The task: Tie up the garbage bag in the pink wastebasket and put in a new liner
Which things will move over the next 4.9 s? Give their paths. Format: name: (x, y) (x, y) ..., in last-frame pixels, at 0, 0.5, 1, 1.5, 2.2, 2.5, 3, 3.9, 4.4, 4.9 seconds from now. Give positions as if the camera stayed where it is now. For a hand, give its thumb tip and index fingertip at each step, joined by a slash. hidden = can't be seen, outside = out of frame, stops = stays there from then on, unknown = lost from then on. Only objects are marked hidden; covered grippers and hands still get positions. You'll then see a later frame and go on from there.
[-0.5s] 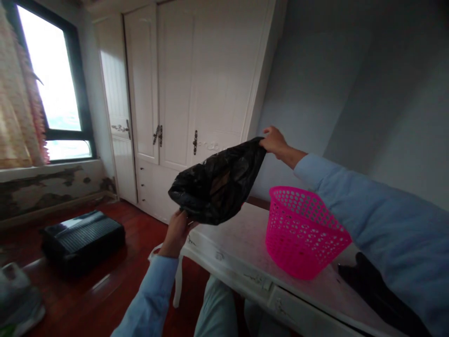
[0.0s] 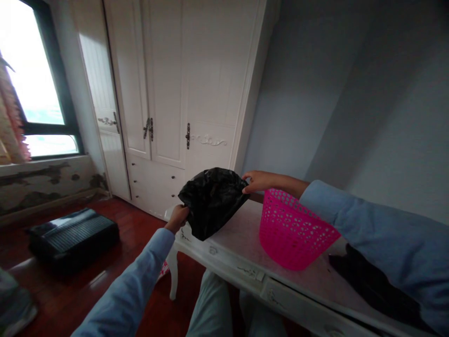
empty black bin liner: (213, 200) (206, 205) (222, 220) (226, 223) (233, 218) stops
black garbage bag with trash: (375, 286) (375, 286) (385, 275) (389, 267) (429, 148) (325, 185) (305, 208) (313, 215) (313, 213) (312, 208)
left hand: (194, 209)/(189, 210) (177, 197)/(177, 197) (205, 197)/(197, 187) (221, 205)/(218, 195) (302, 219)/(303, 197) (302, 221)/(305, 214) (309, 222)/(302, 216) (301, 207)/(304, 200) (288, 194)/(297, 189) (285, 192)/(293, 188)
right hand: (244, 191)/(240, 182) (318, 179)/(316, 173) (411, 275)/(380, 249) (413, 246)/(414, 248) (429, 95)/(434, 97) (324, 151)/(325, 156) (305, 198)/(308, 201) (311, 198)/(309, 191) (300, 200)/(302, 194) (324, 191)/(325, 189)

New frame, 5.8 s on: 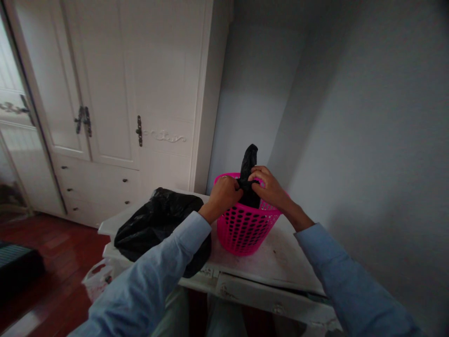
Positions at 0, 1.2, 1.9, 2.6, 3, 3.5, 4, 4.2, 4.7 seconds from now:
black garbage bag with trash: (248, 198) (248, 200) (247, 188) (252, 197) (256, 200) (258, 204) (261, 222) (263, 218) (258, 199)
left hand: (239, 190)/(240, 195) (251, 183)/(239, 198) (228, 180)/(224, 164) (208, 194)/(221, 179) (235, 233)/(240, 232) (214, 239)/(227, 249) (229, 220)/(235, 210) (239, 212)/(239, 193) (226, 167)/(226, 172)
right hand: (253, 184)/(247, 182) (249, 181)/(248, 182) (272, 183)/(271, 169) unknown

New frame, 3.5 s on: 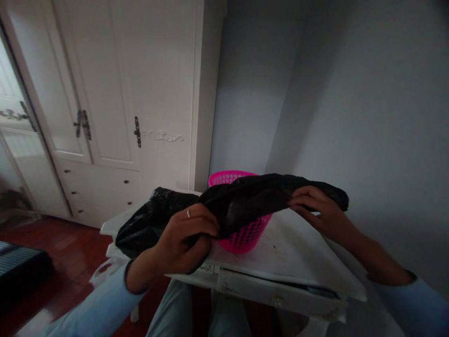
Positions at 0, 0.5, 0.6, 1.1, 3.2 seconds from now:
black garbage bag with trash: (253, 199) (257, 216) (259, 213) (256, 194) (245, 201)
left hand: (208, 234)/(220, 244) (223, 216)/(229, 206) (233, 208)/(234, 189) (222, 164)/(222, 169) (198, 179)/(199, 183)
right hand: (294, 207)/(287, 208) (299, 224)/(289, 220) (297, 205)/(289, 193) (273, 165)/(271, 166) (274, 201)/(272, 206)

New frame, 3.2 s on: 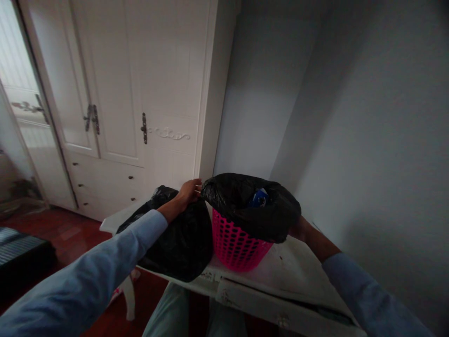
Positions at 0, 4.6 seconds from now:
black garbage bag with trash: (251, 206) (249, 216)
left hand: (202, 180)/(203, 184) (200, 325)/(195, 329)
right hand: (282, 208)/(280, 214) (230, 302)/(228, 280)

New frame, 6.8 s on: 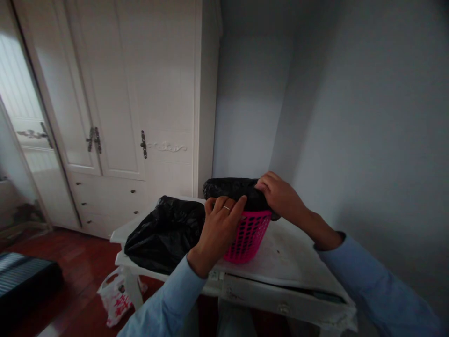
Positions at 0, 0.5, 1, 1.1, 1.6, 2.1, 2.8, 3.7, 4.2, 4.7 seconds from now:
black garbage bag with trash: (242, 194) (250, 195) (254, 191) (256, 192) (257, 189) (257, 189) (257, 188) (267, 182) (269, 189) (255, 183)
left hand: (238, 215)/(246, 201) (238, 219)/(246, 218) (232, 217)/(245, 216) (237, 217)/(245, 216) (262, 225)/(264, 217) (242, 216)/(257, 215) (240, 208)/(236, 198) (239, 197)/(239, 191) (239, 175)/(231, 178) (203, 157)/(202, 159)
right hand: (258, 184)/(258, 191) (257, 166)/(258, 167) (265, 169)/(276, 173) (270, 166)/(281, 177) (282, 216)/(284, 224) (275, 206)/(281, 209) (290, 205)/(293, 204) (292, 160)/(286, 146) (278, 199)/(277, 186) (311, 183)/(313, 180)

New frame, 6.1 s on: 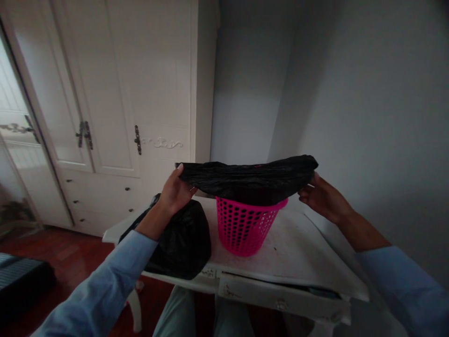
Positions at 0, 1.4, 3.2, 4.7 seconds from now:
black garbage bag with trash: (249, 182) (257, 179) (251, 193) (245, 192)
left hand: (186, 165)/(192, 167) (207, 154)/(211, 153) (252, 191)/(253, 187) (248, 164)/(240, 174)
right hand: (309, 170)/(305, 177) (307, 156)/(299, 159) (249, 175)/(252, 171) (248, 177)/(250, 183)

